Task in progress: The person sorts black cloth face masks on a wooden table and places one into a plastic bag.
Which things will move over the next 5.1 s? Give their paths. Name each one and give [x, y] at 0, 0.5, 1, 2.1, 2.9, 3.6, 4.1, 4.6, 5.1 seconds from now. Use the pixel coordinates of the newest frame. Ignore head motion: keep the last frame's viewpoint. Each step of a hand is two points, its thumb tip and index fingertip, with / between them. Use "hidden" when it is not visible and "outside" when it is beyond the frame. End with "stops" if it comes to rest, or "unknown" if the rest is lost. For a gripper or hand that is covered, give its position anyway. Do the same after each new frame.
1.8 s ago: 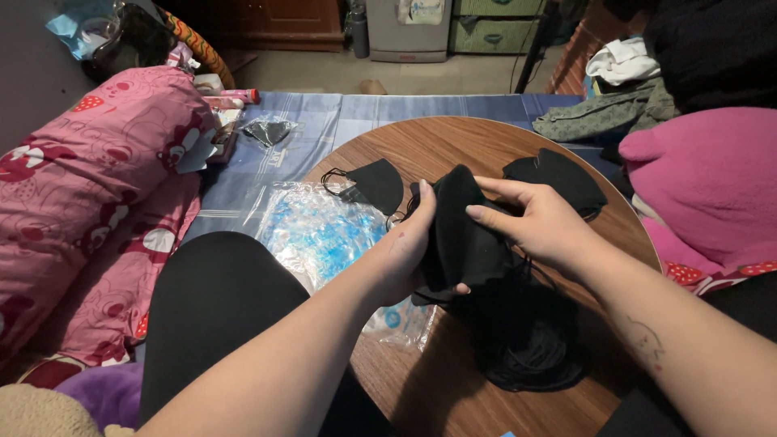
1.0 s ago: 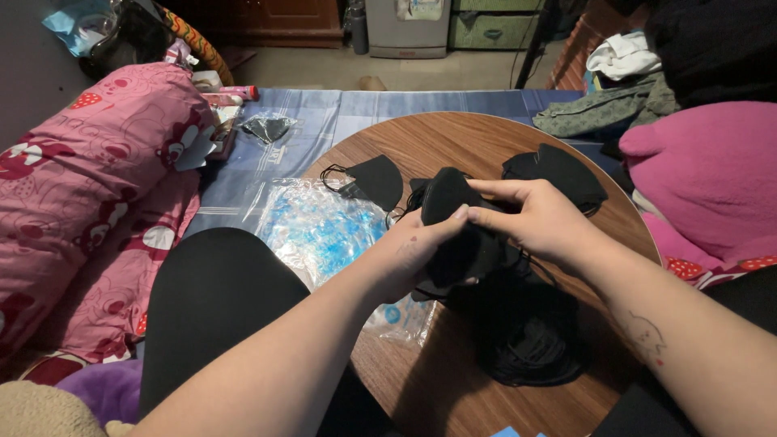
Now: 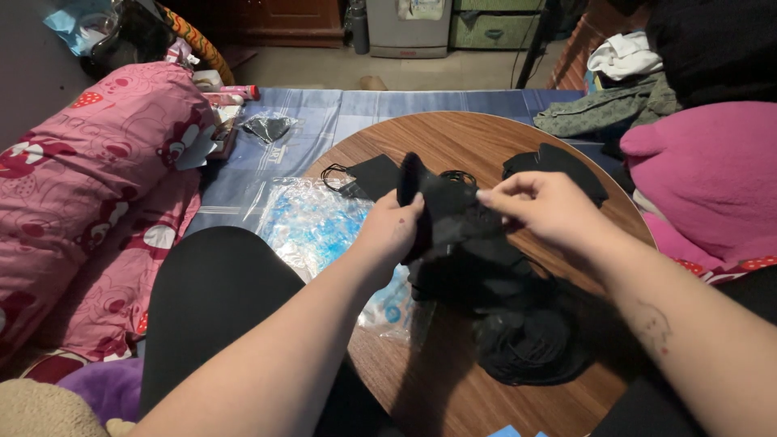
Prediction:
stack of black face masks: [435, 209] [396, 189] [398, 193] [433, 211] [466, 234] [438, 216] stops
small pile of black face masks: [559, 165] [559, 165] [559, 165] [559, 165] [559, 165] [559, 165] [563, 177] [555, 194] [560, 198]
black cloth face mask: hidden [476, 258] [478, 250] [474, 230] [470, 234] hidden hidden hidden hidden
left hand: [425, 191]/[430, 205] [370, 176]/[383, 186] [384, 181]/[395, 191] [447, 186]/[462, 213] [473, 207]/[474, 217] [434, 198]/[430, 203] [434, 196]/[428, 203] stops
right hand: [488, 200]/[490, 199] [477, 280]/[477, 234] [478, 278]/[485, 224] [480, 208]/[478, 192] [480, 202]/[487, 192] [507, 231]/[524, 205] [516, 229]/[518, 213] [529, 247]/[535, 226] [527, 240]/[530, 230]

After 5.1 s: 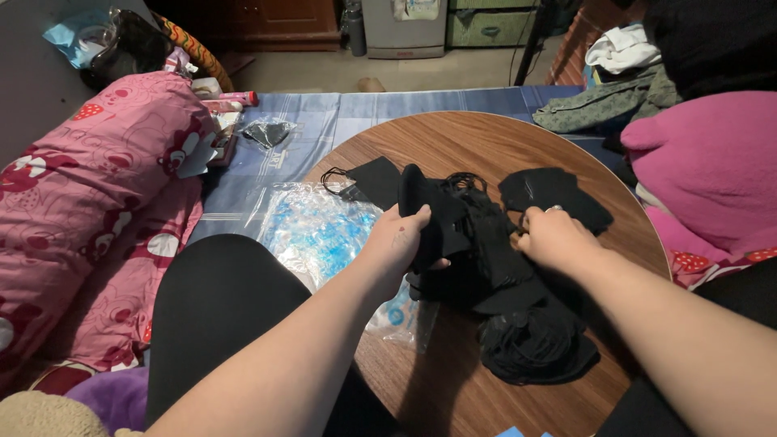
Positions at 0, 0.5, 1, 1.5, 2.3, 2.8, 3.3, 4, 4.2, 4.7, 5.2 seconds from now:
stack of black face masks: [432, 218] [419, 207] [396, 203] [403, 199] [422, 201] [427, 200] [432, 202] [434, 217] [458, 220] [456, 226] [458, 234]
small pile of black face masks: [554, 197] [520, 208] [514, 219] [517, 193] stops
black cloth face mask: hidden hidden hidden [482, 233] [494, 230] [494, 222] [485, 197] [474, 216] [463, 220] hidden hidden
left hand: [426, 202]/[419, 206] [411, 191]/[409, 198] [382, 189]/[387, 193] [392, 192]/[394, 196] [419, 208]/[424, 203] [422, 211]/[426, 198] [425, 215]/[433, 198] [450, 195]/[465, 212] [420, 163]/[462, 198] [464, 208]/[467, 213] [464, 215]/[462, 228]
right hand: [524, 239]/[527, 228] [523, 194]/[528, 194] [545, 243]/[545, 249] [494, 253]/[493, 203] [498, 224]/[506, 209] [504, 205]/[504, 196] [498, 169]/[499, 164] [467, 194]/[477, 182] [466, 193]/[476, 179] [457, 200]/[469, 160] [448, 200]/[443, 177]

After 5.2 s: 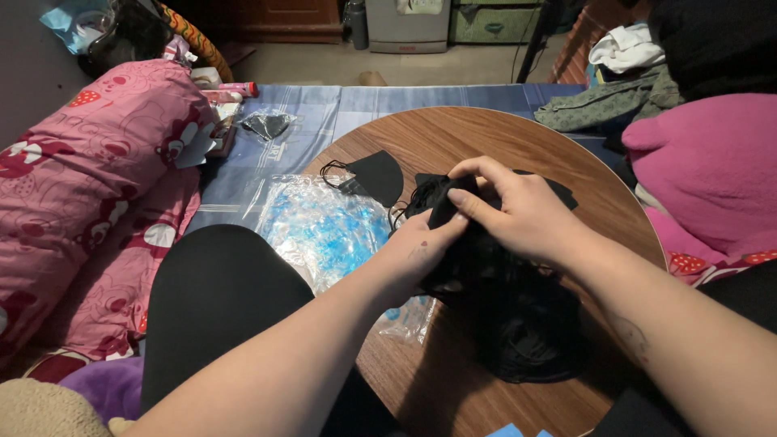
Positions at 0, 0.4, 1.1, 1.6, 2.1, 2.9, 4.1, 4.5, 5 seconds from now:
stack of black face masks: [464, 231] [455, 216] [406, 198] [410, 199] [409, 200] [430, 212] [464, 215] stops
black cloth face mask: hidden hidden [492, 235] [489, 227] [496, 221] [465, 213] [468, 215] hidden hidden
left hand: [471, 211]/[467, 225] [464, 185]/[462, 204] [384, 169]/[393, 186] [388, 174]/[394, 191] [390, 174]/[397, 193] [451, 181]/[454, 201] [468, 191]/[471, 197] [467, 197]/[467, 205] [458, 192]/[456, 203]
right hand: [454, 196]/[450, 172] [480, 214]/[466, 171] [499, 219]/[504, 203] [492, 250]/[513, 202] [499, 226]/[521, 210] [475, 189]/[475, 188] [474, 195]/[484, 191] [474, 194]/[485, 191] [461, 218]/[471, 198]

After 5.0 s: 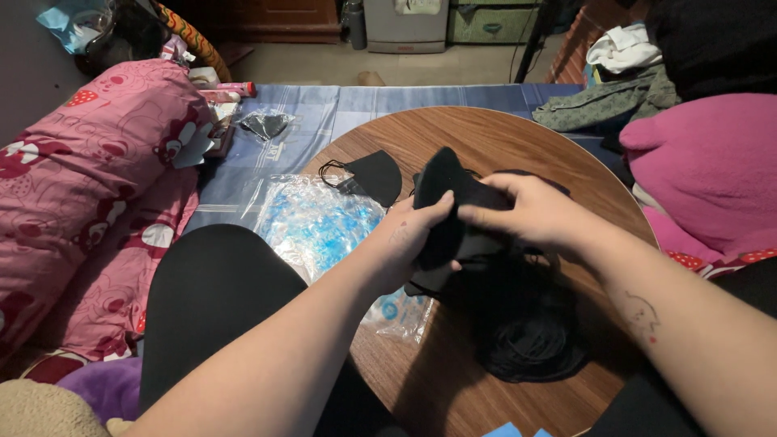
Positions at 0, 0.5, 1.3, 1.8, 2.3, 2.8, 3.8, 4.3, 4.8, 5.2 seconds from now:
stack of black face masks: [456, 212] [440, 196] [409, 195] [413, 198] [411, 200] [423, 187] [458, 209] [458, 214] [440, 195] [394, 185]
black cloth face mask: hidden hidden [488, 225] [490, 220] [498, 197] [467, 199] [462, 209] hidden hidden hidden
left hand: [454, 190]/[453, 202] [417, 180]/[419, 194] [386, 181]/[391, 191] [394, 187]/[397, 197] [398, 181]/[399, 194] [445, 192]/[446, 196] [465, 199]/[463, 203] [466, 196]/[462, 209] [431, 179]/[429, 193] [380, 174]/[389, 185]
right hand: [458, 217]/[468, 197] [489, 191]/[500, 185] [486, 249]/[510, 213] [487, 241]/[517, 207] [514, 172]/[524, 167] [485, 170]/[491, 165] [474, 185]/[486, 179] [458, 195]/[469, 183] [480, 200]/[492, 195] [490, 195]/[500, 182]

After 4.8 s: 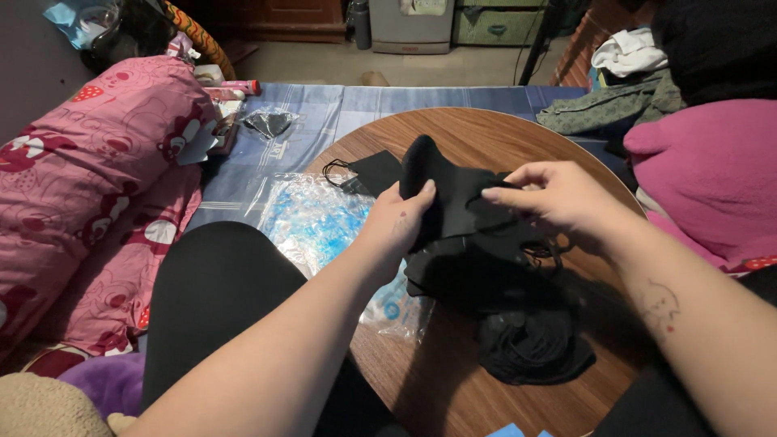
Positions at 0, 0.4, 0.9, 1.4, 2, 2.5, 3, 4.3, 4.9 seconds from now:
stack of black face masks: [444, 194] [398, 183] [419, 189] [421, 192] [435, 205] [463, 208] [466, 212] [466, 210] [438, 190]
black cloth face mask: hidden [492, 225] [492, 225] [491, 215] [511, 152] [472, 207] [470, 211] hidden hidden
left hand: [436, 177]/[434, 192] [385, 172]/[393, 183] [414, 185]/[417, 193] [413, 191]/[417, 198] [427, 189]/[424, 198] [429, 154]/[459, 193] [461, 169]/[460, 189] [468, 186]/[468, 194] [411, 171]/[413, 185]
right hand: [485, 200]/[497, 195] [495, 195]/[504, 182] [485, 246]/[517, 202] [489, 233]/[514, 200] [532, 131]/[540, 135] [481, 184]/[488, 179] [480, 186]/[488, 179] [467, 185]/[481, 179] [497, 172]/[503, 179]

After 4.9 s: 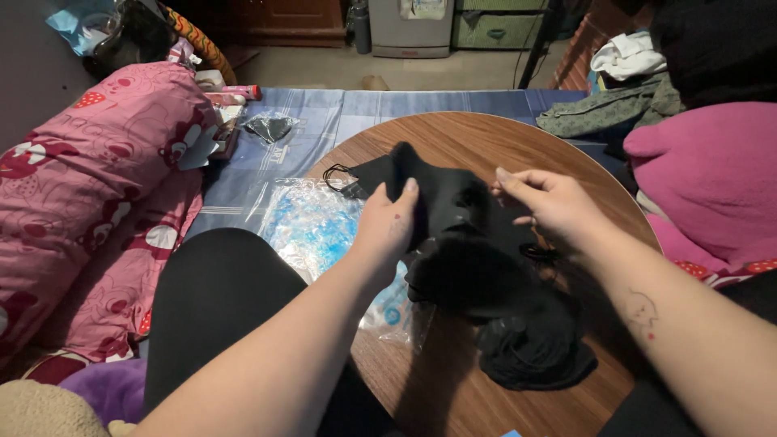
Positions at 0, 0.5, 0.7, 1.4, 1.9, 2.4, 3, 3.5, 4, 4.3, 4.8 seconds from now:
stack of black face masks: [437, 197] [414, 186] [415, 188] [406, 190] [421, 207] [463, 220] [464, 221] [465, 218] [447, 200] [443, 194] [471, 225]
black cloth face mask: hidden [488, 225] [489, 223] [493, 203] [473, 188] [467, 220] hidden hidden hidden hidden hidden
left hand: [410, 178]/[412, 192] [395, 173]/[396, 177] [399, 177]/[399, 181] [390, 179]/[390, 186] [430, 188]/[430, 199] [430, 156]/[462, 193] [463, 201]/[466, 199] [465, 203]/[462, 204] [440, 183]/[437, 194] [433, 181]/[431, 193] [484, 217]/[468, 233]
right hand: [495, 178]/[502, 185] [491, 255]/[515, 216] [491, 252]/[515, 210] [505, 198]/[518, 196] [493, 168]/[498, 166] [473, 202]/[480, 191] [472, 200]/[482, 191] [473, 199]/[484, 191] [489, 210]/[494, 183] [514, 198]/[515, 175] [473, 213]/[485, 223]

